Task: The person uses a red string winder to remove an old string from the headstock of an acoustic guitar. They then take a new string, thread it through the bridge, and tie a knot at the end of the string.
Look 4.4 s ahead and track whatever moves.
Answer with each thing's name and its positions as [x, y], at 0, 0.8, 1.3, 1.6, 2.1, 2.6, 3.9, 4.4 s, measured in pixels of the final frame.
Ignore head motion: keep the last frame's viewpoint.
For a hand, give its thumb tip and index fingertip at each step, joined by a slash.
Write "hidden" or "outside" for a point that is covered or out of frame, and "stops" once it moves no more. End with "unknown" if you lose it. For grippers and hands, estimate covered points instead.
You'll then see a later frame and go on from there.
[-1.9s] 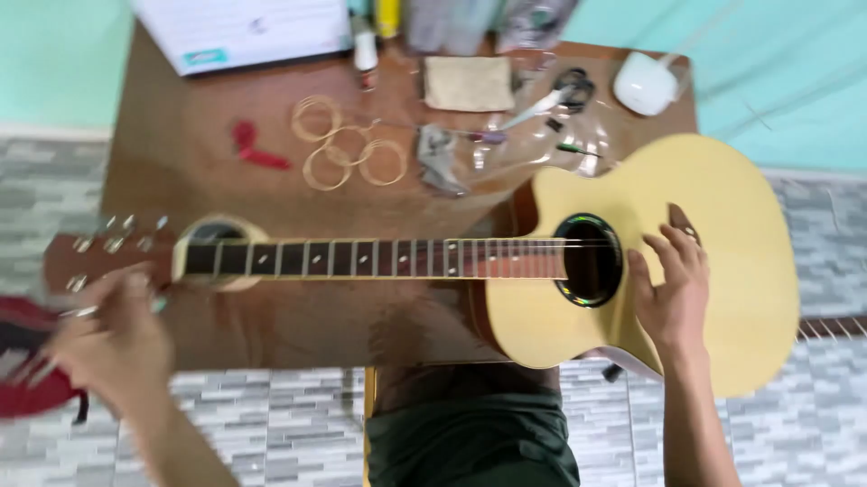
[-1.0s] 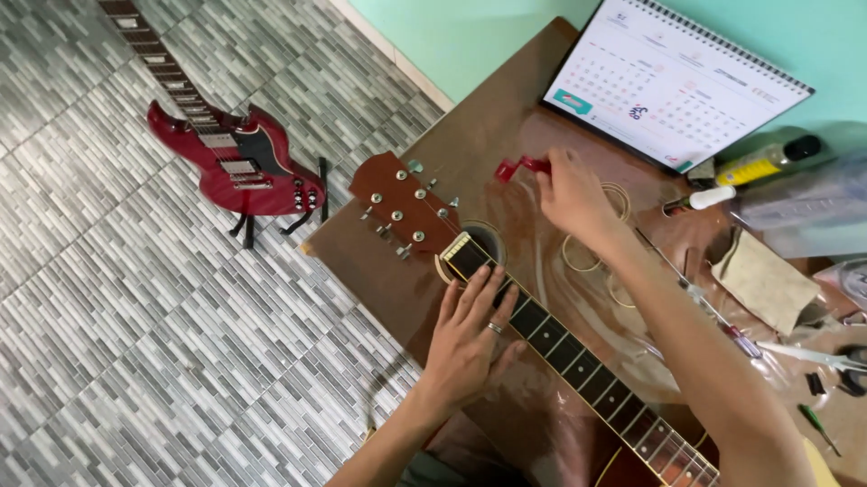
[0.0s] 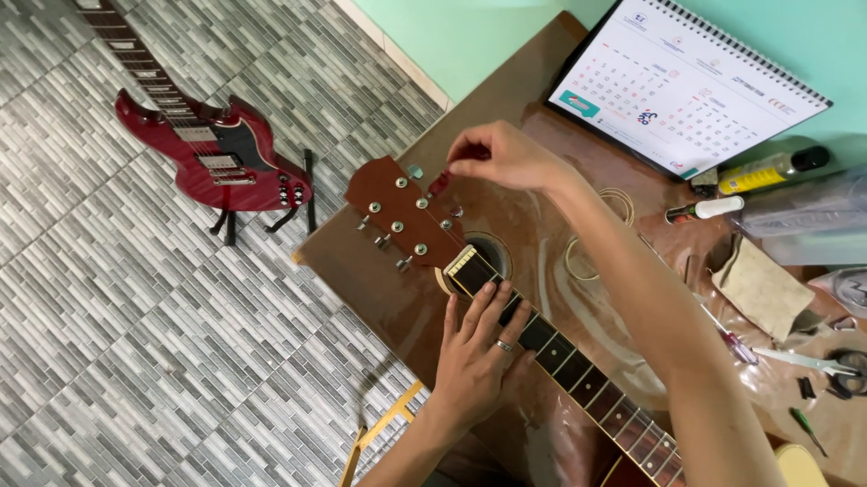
red string winder: [452, 169] [451, 185] [446, 193] [446, 179] [440, 186] [446, 199] [444, 217] [441, 192]
left hand: [533, 348]/[529, 304] [534, 347]/[529, 305] [534, 348]/[530, 304] [534, 350]/[529, 307] [534, 351]/[529, 308] [547, 373]/[531, 312] stops
right hand: [450, 173]/[448, 168] [466, 177]/[459, 177] [457, 187]/[459, 195] [455, 159]/[457, 164] [433, 171]/[436, 179] [462, 190]/[462, 198] [464, 193]/[457, 193] [448, 150]/[450, 161]

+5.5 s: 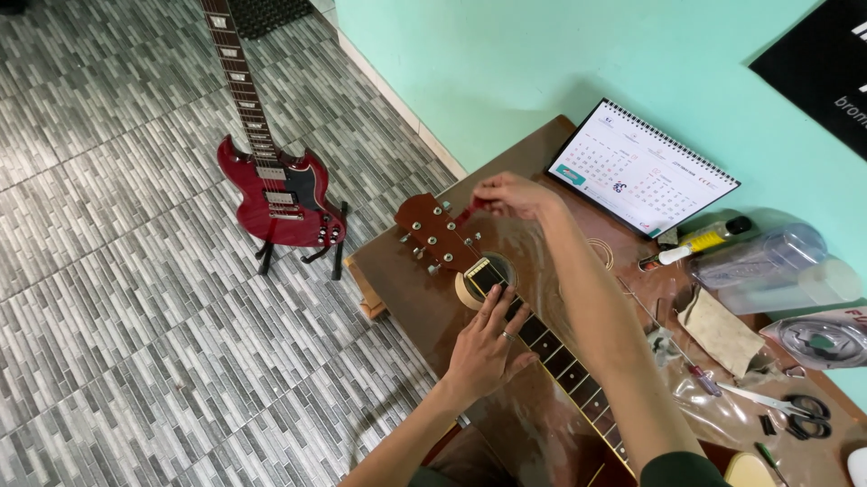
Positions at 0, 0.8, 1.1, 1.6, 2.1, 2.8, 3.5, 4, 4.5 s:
left hand: [538, 355]/[528, 305] [540, 355]/[527, 304] [539, 355]/[527, 303] [539, 355]/[527, 304] [541, 356]/[529, 305] [540, 356]/[528, 304] [541, 355]/[528, 303] [535, 356]/[523, 320] [528, 333]/[530, 321]
right hand: [475, 197]/[471, 204] [463, 185]/[464, 194] [472, 197]/[474, 205] [459, 186]/[463, 196] [473, 215]/[482, 223] [461, 198]/[465, 208] [463, 184]/[467, 194] [465, 194]/[477, 204] [457, 195]/[466, 206]

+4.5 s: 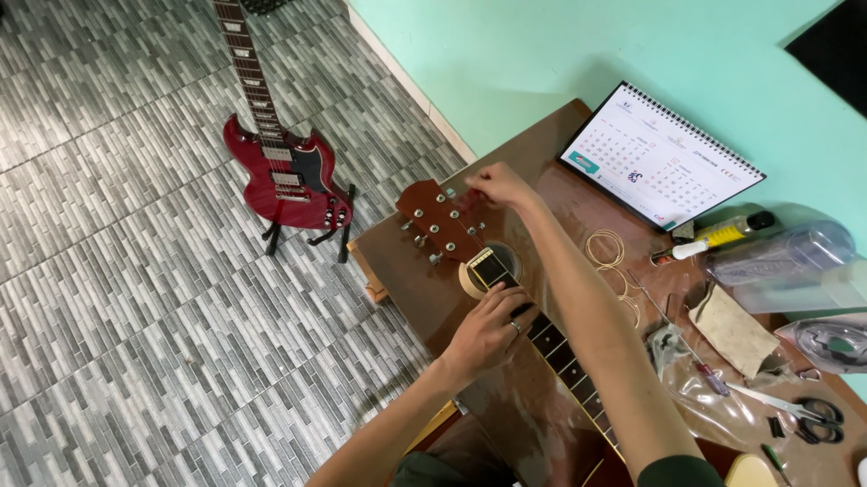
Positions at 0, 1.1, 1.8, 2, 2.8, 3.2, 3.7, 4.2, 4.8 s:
red string winder: [470, 199] [474, 211] [475, 195] [470, 202] [468, 189] [469, 194] [467, 192] [470, 190] [502, 202]
left hand: [534, 327]/[537, 314] [459, 222]/[456, 214] [444, 199]/[444, 196] [439, 195]/[439, 193] [448, 189]/[449, 188] [444, 189]/[444, 191] stops
right hand: [466, 182]/[476, 193] [486, 203]/[495, 211] [474, 178]/[483, 188] [464, 190]/[475, 196] [463, 171]/[473, 179] [466, 173]/[477, 182] [462, 171]/[472, 181] [466, 164]/[477, 178] [510, 176]/[512, 191]

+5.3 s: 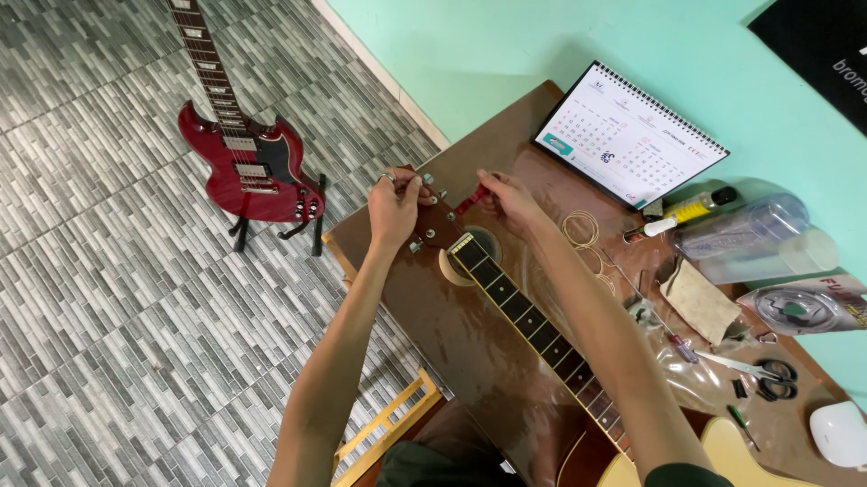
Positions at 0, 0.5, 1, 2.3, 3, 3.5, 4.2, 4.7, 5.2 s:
right hand: [476, 170]/[483, 189] [480, 184]/[492, 200] [468, 165]/[475, 181] [481, 207]/[478, 212] [476, 200]/[471, 199] [490, 196]/[480, 193] [485, 190]/[476, 193] [461, 177]/[458, 181] [478, 203]/[486, 211]

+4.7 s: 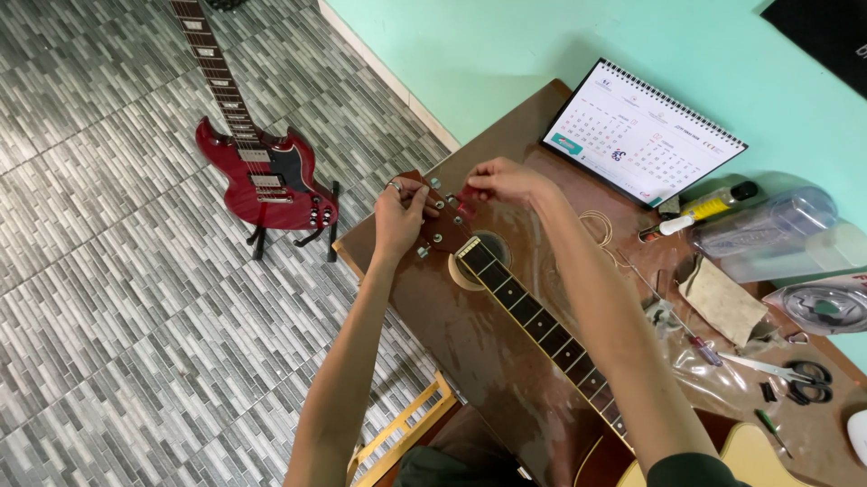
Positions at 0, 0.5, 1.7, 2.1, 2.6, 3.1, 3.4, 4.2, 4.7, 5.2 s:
red string winder: [469, 199] [474, 215] [464, 209] [461, 204] [492, 208] [496, 227] [499, 245] stops
thin old guitar string: [431, 196] [430, 196] [429, 198] [428, 198] [429, 199] [434, 187] [436, 198] [427, 201] [438, 203] [436, 225]
left hand: [422, 190]/[425, 191] [420, 190]/[423, 192] [420, 191]/[424, 192] [421, 193]/[424, 193] [423, 195]/[425, 192] [430, 177]/[434, 176] [422, 190]/[425, 188] [409, 195]/[412, 199] [434, 187]/[433, 184] [446, 217]/[442, 216]
right hand: [467, 181]/[465, 185] [485, 207]/[493, 214] [484, 183]/[487, 195] [477, 177]/[479, 190] [514, 186]/[513, 193] [483, 208]/[490, 204] [448, 205]/[445, 204] [439, 202]/[438, 201] [439, 218]/[438, 224] [436, 244]/[422, 253]

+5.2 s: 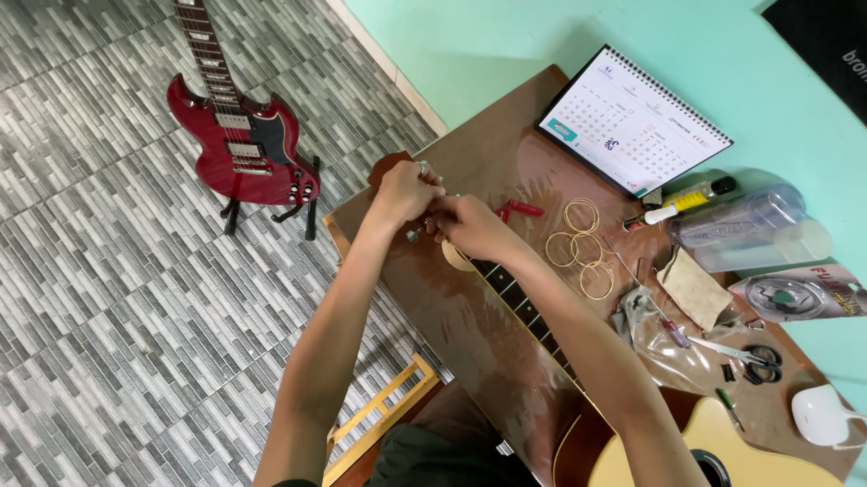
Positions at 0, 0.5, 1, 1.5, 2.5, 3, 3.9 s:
thin old guitar string: [438, 200] [437, 184] [454, 178] [439, 186] [427, 181] [438, 193] [441, 195]
left hand: [445, 194]/[441, 193] [441, 196]/[437, 194] [430, 190]/[432, 182] [432, 181]/[428, 170] [396, 160]/[400, 151] [431, 214]/[434, 204] [478, 229]/[483, 223]
right hand: [440, 219]/[425, 228] [433, 183]/[433, 178] [471, 173]/[470, 174] [440, 196]/[441, 189] [449, 196]/[445, 197] [446, 193]/[443, 198] [431, 194]/[440, 195]

